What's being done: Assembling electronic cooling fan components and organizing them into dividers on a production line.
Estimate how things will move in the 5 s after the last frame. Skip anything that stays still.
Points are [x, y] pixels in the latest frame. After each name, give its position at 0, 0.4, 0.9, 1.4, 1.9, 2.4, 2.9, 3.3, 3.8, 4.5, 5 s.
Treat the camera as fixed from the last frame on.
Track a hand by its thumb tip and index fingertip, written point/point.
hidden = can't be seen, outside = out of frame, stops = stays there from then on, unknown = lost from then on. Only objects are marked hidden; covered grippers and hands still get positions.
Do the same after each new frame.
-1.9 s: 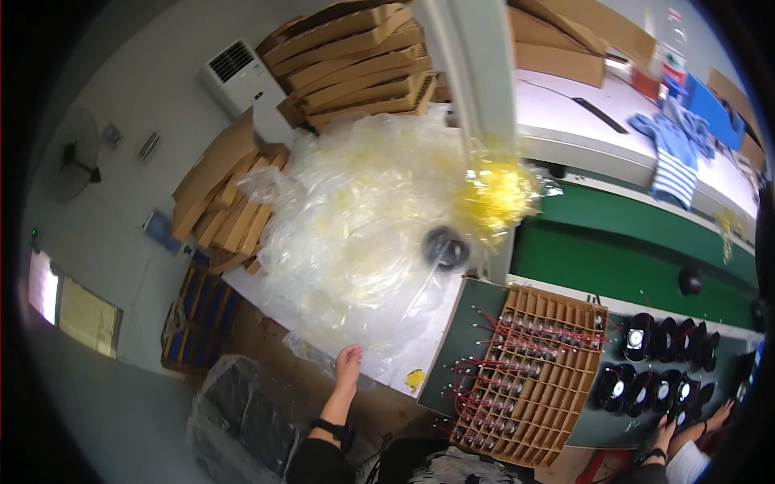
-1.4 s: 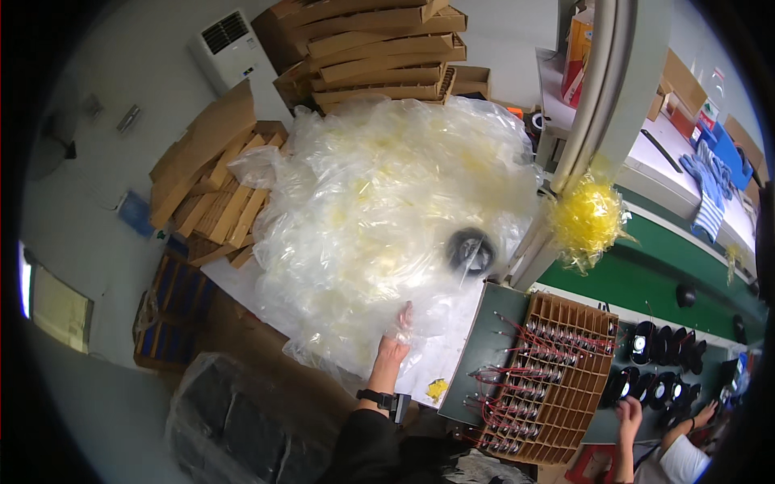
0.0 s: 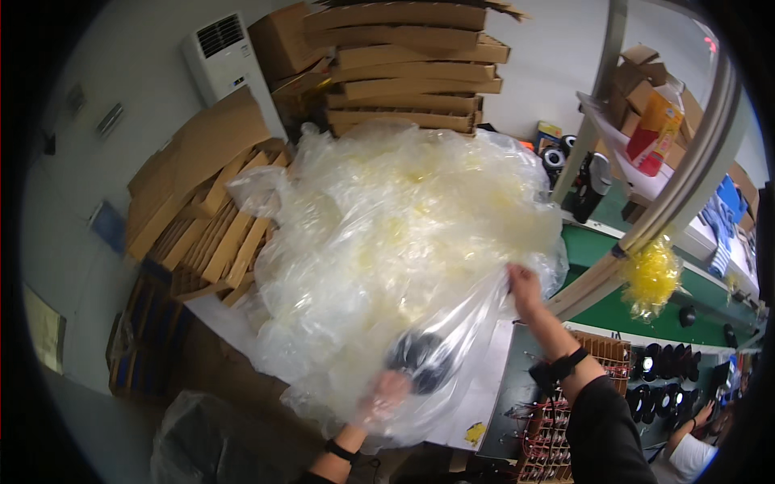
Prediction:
black dome housing with grille: [423, 359] [315, 436] [377, 424] [541, 402] [573, 391] [545, 380] [581, 445] [619, 445] [644, 379] [615, 423] [615, 423]
plain black dome cover: [412, 365] [303, 445] [362, 443] [555, 422] [585, 404] [563, 404] [620, 481] [645, 476] [627, 451] [556, 472] [492, 459]
large clear plastic bag: [430, 357] [398, 365] [395, 352] [395, 352] [395, 352] [395, 352] [395, 352] hidden hidden hidden hidden
strip of clear yellowish tape: hidden hidden [386, 434] [551, 421] [581, 397] [699, 349] hidden hidden hidden hidden hidden
strip of clear yellowish tape: hidden hidden hidden hidden hidden hidden hidden hidden hidden [599, 440] [653, 248]
left hand: [400, 393]/[406, 383] [346, 462]/[310, 452] [353, 448]/[355, 425] [517, 421]/[515, 408] [566, 375]/[549, 363] [540, 380]/[525, 358] [547, 470]/[534, 423] [577, 435]/[584, 417] [558, 410]/[565, 434] [460, 412]/[484, 437] [459, 419]/[453, 395]
right hand: [509, 265]/[503, 274] [462, 309]/[482, 273] [440, 392]/[440, 387] [554, 438]/[564, 431] [577, 415]/[584, 413] [694, 378]/[697, 382] [640, 395]/[657, 357] [615, 464]/[630, 415] [641, 385]/[652, 371] [613, 436]/[616, 434] [638, 264]/[661, 240]

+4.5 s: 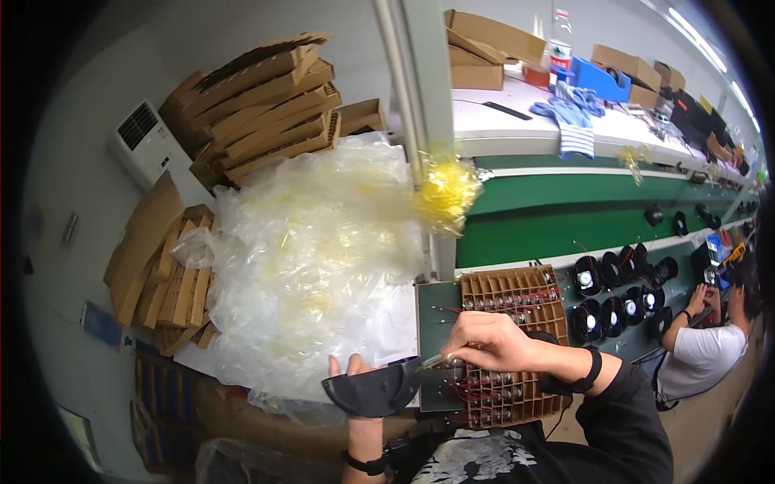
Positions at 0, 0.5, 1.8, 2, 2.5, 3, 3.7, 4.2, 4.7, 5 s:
black dome housing with grille: [541, 344] [541, 344] [542, 332] [534, 344] [501, 346] [430, 370] [463, 362] [466, 389] [441, 366] [444, 363]
plain black dome cover: [373, 390] [323, 382] [535, 214] [544, 217] stops
small speaker with red wire: hidden hidden hidden hidden [537, 278] [546, 263] [504, 328] [497, 344] [534, 344] [506, 353]
strip of clear yellowish tape: [431, 361] [453, 172] hidden hidden hidden hidden hidden hidden hidden hidden
left hand: [328, 360]/[350, 378] [344, 372]/[341, 355] [549, 378]/[540, 348] [537, 370]/[550, 335] [502, 361]/[486, 335] [390, 378]/[439, 347] [481, 390]/[446, 339] [425, 354]/[489, 372] [416, 358]/[444, 357] [414, 355]/[434, 345]
right hand: [452, 355]/[453, 353] [437, 193]/[464, 161] [526, 228]/[537, 211] [529, 251]/[528, 251] [539, 280]/[539, 277] [550, 261]/[556, 258] [517, 338]/[507, 311] [509, 354]/[494, 323] [544, 345]/[527, 325] [516, 369]/[508, 343]

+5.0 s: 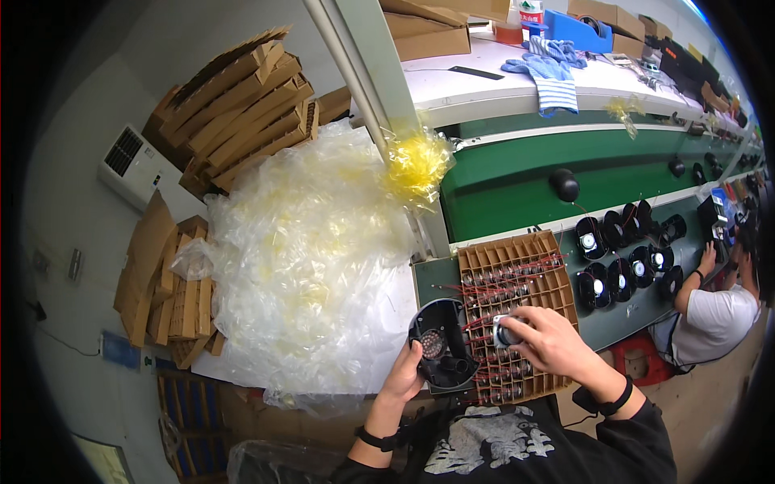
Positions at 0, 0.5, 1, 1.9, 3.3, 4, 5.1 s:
black dome housing with grille: [443, 345] [463, 358] [466, 365] [471, 365] [586, 345] [661, 309] [658, 293]
small speaker with red wire: [506, 332] [463, 361] [459, 365] [465, 364] [569, 348] [656, 314] [656, 300]
left hand: [411, 339]/[434, 326] [428, 349]/[459, 342] [431, 353]/[464, 347] [433, 349]/[471, 347] [511, 346]/[527, 353] [520, 336]/[530, 345] [503, 353]/[514, 353]
right hand: [519, 348]/[507, 321] [478, 377]/[468, 348] [472, 382]/[461, 356] [476, 380]/[471, 355] [601, 336]/[597, 330] [666, 329]/[661, 333] [657, 318]/[649, 319]

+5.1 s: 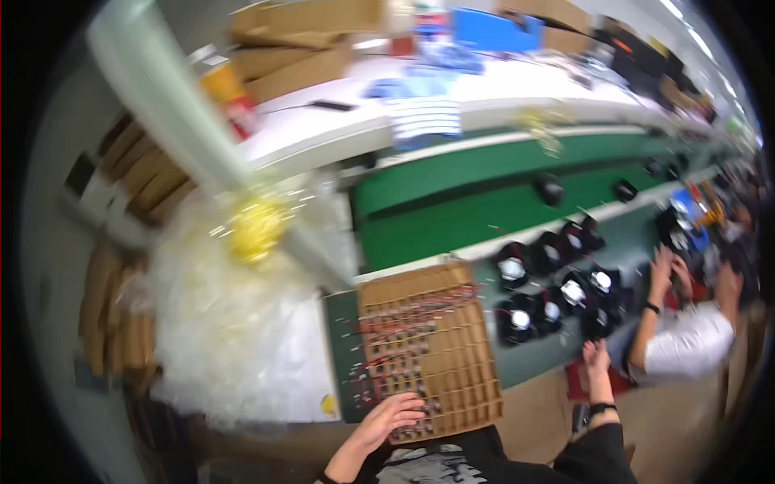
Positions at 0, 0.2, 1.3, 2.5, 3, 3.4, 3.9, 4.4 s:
ball of yellow tape: [257, 225] [257, 225] [206, 450] [170, 269] [183, 253] [175, 260] [165, 268] [165, 268]
heap of clear plastic bags: [230, 315] [230, 315] [230, 315] [230, 315] [215, 281] [213, 277] [175, 287] [210, 279]
left hand: [391, 400]/[409, 397] [370, 410]/[388, 404] [243, 454]/[251, 445] [212, 425]/[213, 419] [182, 376]/[175, 363] [192, 390]/[182, 372] [194, 394]/[185, 376] [223, 398]/[208, 370]
right hand: [599, 338]/[590, 339] [587, 326]/[582, 327] [223, 466]/[198, 429] [171, 274]/[168, 249] [179, 259]/[185, 252] [171, 264]/[172, 256] [217, 273]/[219, 269] [282, 325]/[315, 321]

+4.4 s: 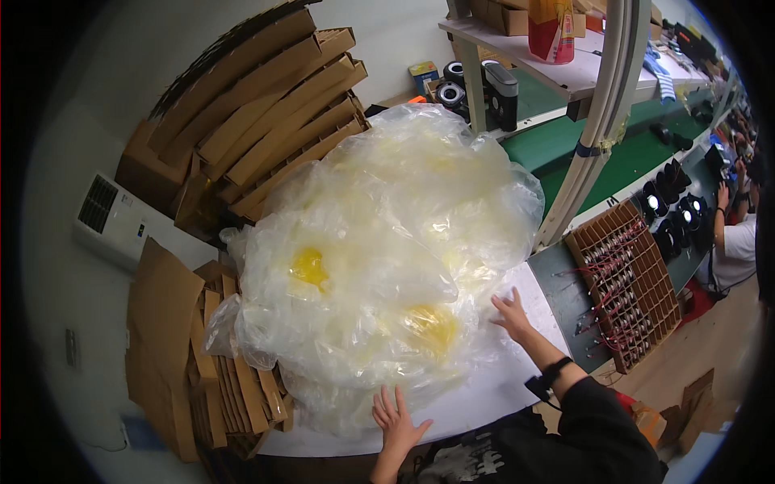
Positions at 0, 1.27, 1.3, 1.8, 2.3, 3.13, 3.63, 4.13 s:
heap of clear plastic bags: [381, 266] [337, 333] [336, 338] outside hidden hidden hidden hidden
left hand: [430, 418]/[401, 389] [366, 407]/[343, 390] [366, 425]/[343, 409] outside outside outside outside outside
right hand: [493, 298]/[512, 287] [499, 231]/[494, 219] [490, 227]/[484, 216] outside outside outside outside outside

